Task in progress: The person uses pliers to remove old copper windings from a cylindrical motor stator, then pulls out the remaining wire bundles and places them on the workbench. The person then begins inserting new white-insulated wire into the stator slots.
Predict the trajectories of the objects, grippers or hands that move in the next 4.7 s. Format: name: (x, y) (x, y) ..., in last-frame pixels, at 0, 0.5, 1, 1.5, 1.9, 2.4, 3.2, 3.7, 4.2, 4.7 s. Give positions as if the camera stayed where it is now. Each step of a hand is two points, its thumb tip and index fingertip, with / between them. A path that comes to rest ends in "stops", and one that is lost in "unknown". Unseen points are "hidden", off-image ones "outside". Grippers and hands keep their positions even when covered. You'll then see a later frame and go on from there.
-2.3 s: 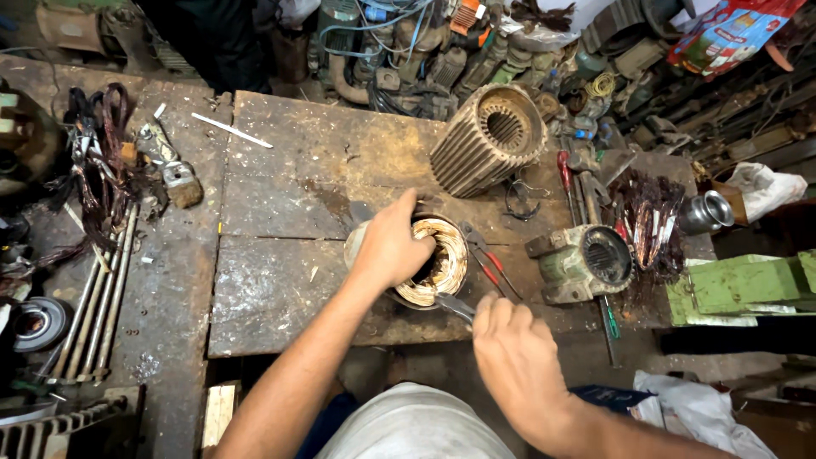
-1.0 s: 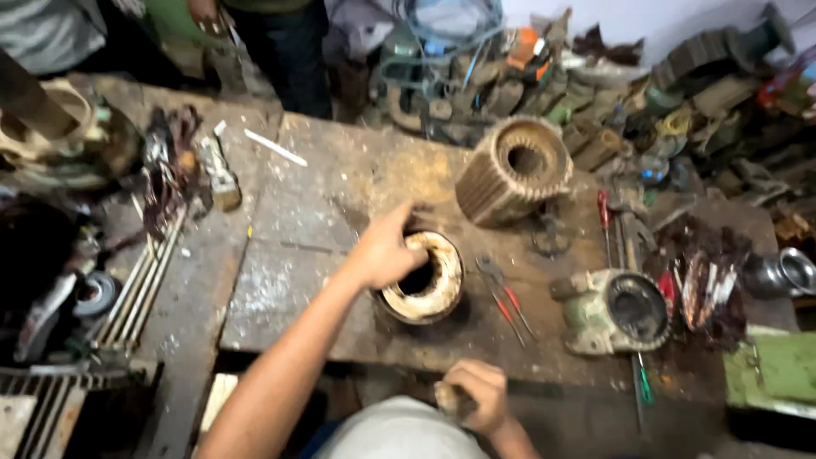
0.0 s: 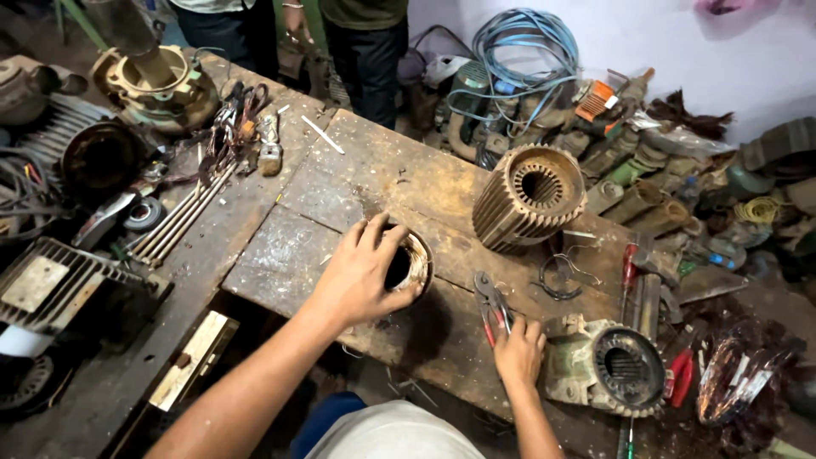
smooth beige cylindrical motor stator: (396, 266) (403, 271) (404, 272) (398, 275) (399, 273) (398, 273) (397, 274) (394, 255) (402, 260) (398, 249)
left hand: (415, 291)/(399, 226) (410, 281)/(405, 234) (417, 285)/(399, 217) (405, 286)/(402, 229) (415, 266)/(408, 224) (418, 232)/(391, 234) (414, 228)/(393, 221) (384, 280)/(380, 223) (375, 284)/(371, 248) (380, 277)/(373, 246)
right hand: (500, 331)/(516, 320) (501, 328)/(518, 314) (502, 329)/(519, 313) (500, 324)/(516, 318) (498, 327)/(518, 320) (414, 331)/(410, 297) (418, 315)/(402, 294) (413, 308)/(401, 277) (402, 315)/(407, 285) (397, 306)/(401, 270)

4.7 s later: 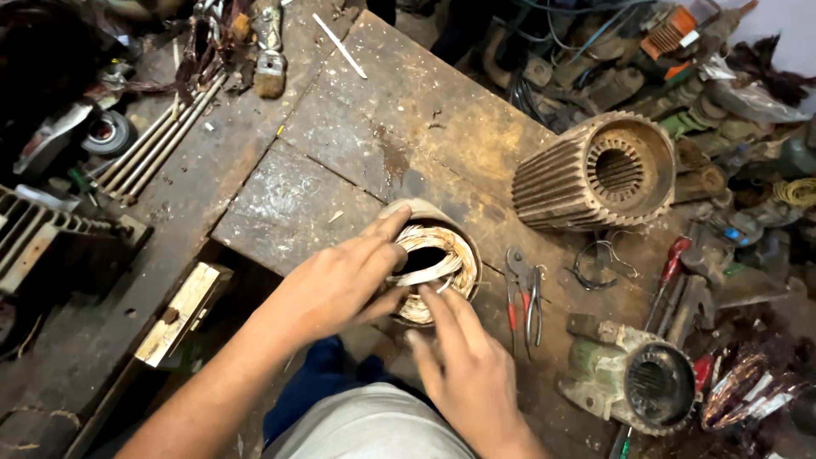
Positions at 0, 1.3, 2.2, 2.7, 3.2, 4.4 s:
smooth beige cylindrical motor stator: (427, 261) (424, 257) (443, 336) (400, 191) (396, 160) (412, 187)
looped bundle of cream wire: (426, 273) hidden hidden hidden hidden outside
left hand: (400, 295)/(395, 255) (367, 204)/(367, 191) (434, 266)/(408, 239) (443, 113)/(428, 84) (454, 212)/(441, 183) outside
right hand: (418, 336)/(428, 291) (419, 308)/(419, 280) (473, 416)/(472, 399) (398, 275)/(400, 259) (380, 263)/(385, 253) outside

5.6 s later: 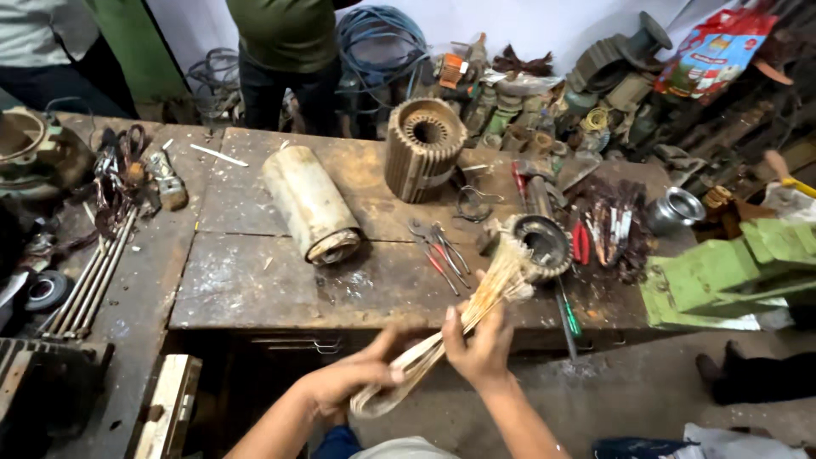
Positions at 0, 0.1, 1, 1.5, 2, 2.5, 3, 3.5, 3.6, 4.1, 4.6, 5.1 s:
smooth beige cylindrical motor stator: (310, 201) (310, 201) (315, 190) (309, 175) (313, 173) (328, 183) (318, 215) stops
looped bundle of cream wire: (449, 331) (430, 319) (271, 222) stops
looped bundle of cream wire: hidden hidden hidden hidden hidden (378, 285) (400, 394) (416, 381) (463, 431) outside (535, 339) (449, 371)
long single white wire strand: hidden hidden hidden hidden hidden hidden (360, 310) (342, 306) (362, 352) (354, 326) (396, 389) (338, 346)
left hand: (407, 373)/(422, 336) (398, 376)/(410, 330) (303, 195)/(275, 173) (357, 190)/(345, 183) (355, 189)/(344, 179) (355, 194)/(347, 181) (354, 337)/(338, 324) (403, 329)/(384, 344) (422, 357)/(407, 373) (412, 378)/(387, 387) (508, 416)/(527, 402) (390, 353)/(397, 367)
right hand: (450, 308)/(485, 277) (436, 288)/(474, 264) (333, 262)/(333, 243) (319, 252)/(323, 252) (311, 257)/(314, 250) (370, 325)/(372, 330) (434, 436)/(433, 451) (454, 408)/(454, 425) (487, 409)/(474, 422) (587, 453)/(559, 458) (582, 448)/outside (483, 329)/(479, 324)

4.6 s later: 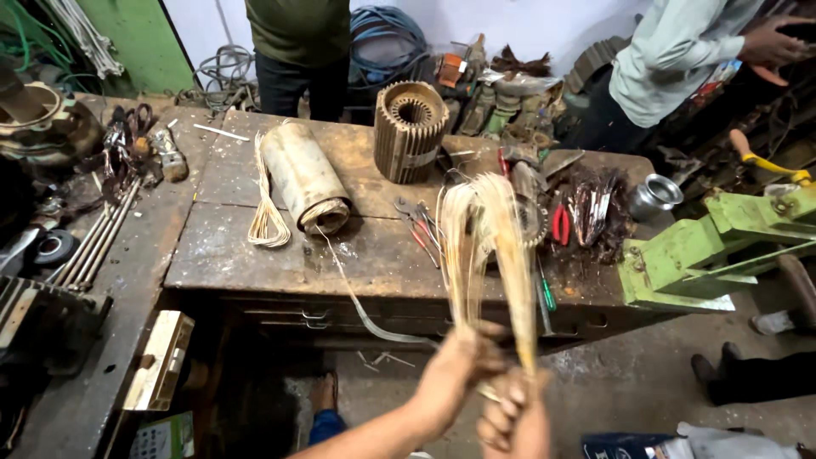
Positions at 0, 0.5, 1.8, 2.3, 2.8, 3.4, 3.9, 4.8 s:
smooth beige cylindrical motor stator: (305, 177) (305, 177) (296, 153) (302, 159) (295, 165) stops
looped bundle of cream wire: (497, 280) (417, 312) (399, 194) (399, 194) (401, 197) (378, 182) (359, 169) (353, 197)
long single white wire strand: (363, 319) (314, 294) (346, 230) (342, 243) (346, 280) (329, 216) stops
left hand: (467, 341)/(488, 335) (363, 300)/(370, 315) (325, 182)/(326, 172) (332, 185)/(332, 171) (362, 271)/(363, 261) (360, 197)/(362, 174) (335, 129)/(338, 121) (316, 233)/(337, 171)
right hand: (542, 384)/(512, 400) (448, 268)/(445, 266) (362, 200)/(346, 212) (357, 256)/(352, 256) (394, 240)/(389, 216) (414, 194)/(408, 178) (369, 232)/(402, 156) (374, 209)/(373, 203)

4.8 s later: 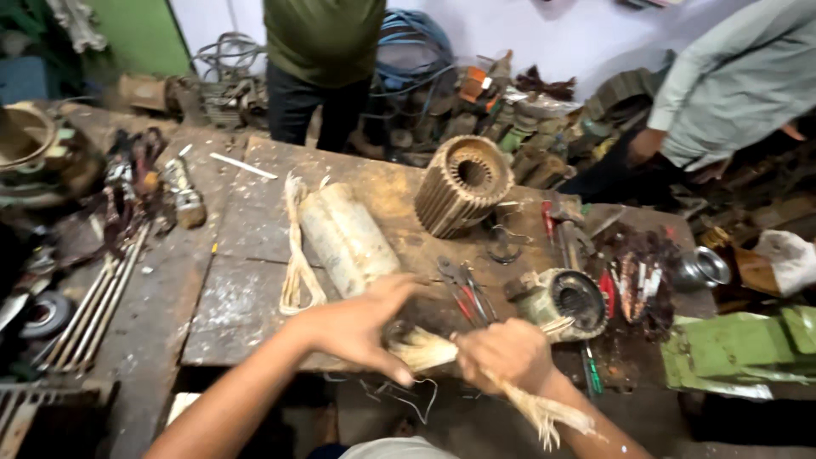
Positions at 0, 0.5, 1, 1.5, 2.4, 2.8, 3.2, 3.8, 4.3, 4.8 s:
smooth beige cylindrical motor stator: (351, 245) (351, 245) (351, 245) (347, 237) (350, 262) (381, 279) (388, 279) (399, 269) (392, 262) (381, 266)
dark metal pliers: (474, 291) (474, 291) (474, 291) (474, 291) (474, 291) (474, 291) (470, 291) (479, 283) (450, 240) (426, 226)
looped bundle of cream wire: (465, 363) (381, 304) (265, 246) (270, 256) stops
left hand: (405, 384)/(429, 301) (331, 303)/(334, 276) (311, 250)/(286, 224) (397, 287)/(395, 256) (389, 302)/(408, 274) (384, 258)/(411, 235) (385, 262)/(387, 209) (430, 290)/(397, 244) (426, 264)/(397, 230) (418, 256)/(392, 225)
right hand: (465, 344)/(461, 333) (424, 304)/(433, 286) (403, 321)/(409, 304) (391, 319)/(388, 318) (405, 314)/(413, 282) (398, 260)/(411, 244) (468, 309)/(481, 297) (491, 286)/(474, 295) (497, 254)/(465, 232) (475, 257)/(440, 218)

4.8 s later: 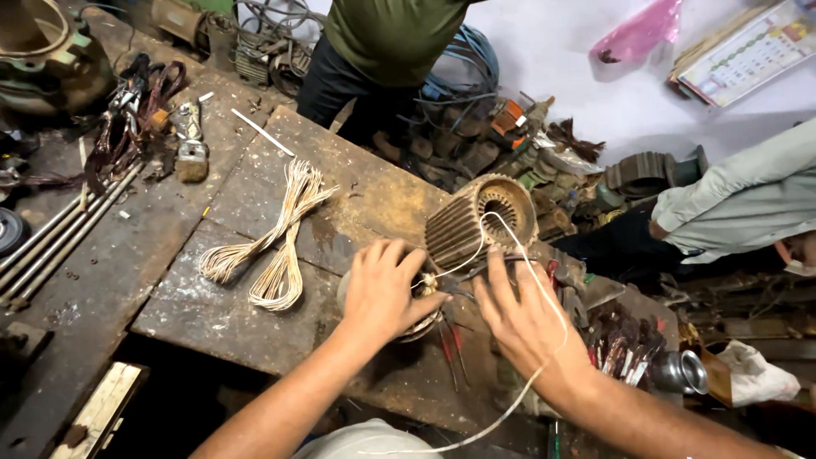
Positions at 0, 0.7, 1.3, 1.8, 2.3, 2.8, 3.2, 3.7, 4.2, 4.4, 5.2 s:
smooth beige cylindrical motor stator: (395, 296) (390, 298) (395, 296) (406, 303) (404, 307) (396, 304) (396, 304) (394, 308) (404, 310) (407, 306) (426, 311)
dark metal pliers: (464, 274) (434, 279) (467, 311) (488, 331) (453, 284) (438, 258) (427, 258) (433, 271) (441, 267) (468, 288) (475, 337)
long single white wire strand: (535, 277) (535, 277) (535, 277) (535, 277) (535, 277) (535, 277) (535, 277) (507, 254) (506, 267) (232, 255) (306, 236)
left hand: (440, 298)/(422, 257) (438, 303)/(423, 256) (444, 304)/(424, 248) (412, 296)/(378, 255) (410, 301)/(389, 269) (406, 301)/(400, 278) (409, 304)/(400, 290) (405, 302)/(382, 289) (406, 300)/(384, 280) (349, 260)/(359, 255) (456, 339)/(448, 282)
right hand: (503, 321)/(478, 268) (482, 270)/(464, 241) (458, 320)/(468, 320) (492, 349)/(489, 350) (467, 300)/(475, 293) (457, 272)/(474, 263) (448, 271)/(468, 261) (451, 284)/(462, 293) (450, 277)/(447, 272) (477, 300)/(481, 308) (468, 345)/(475, 343)

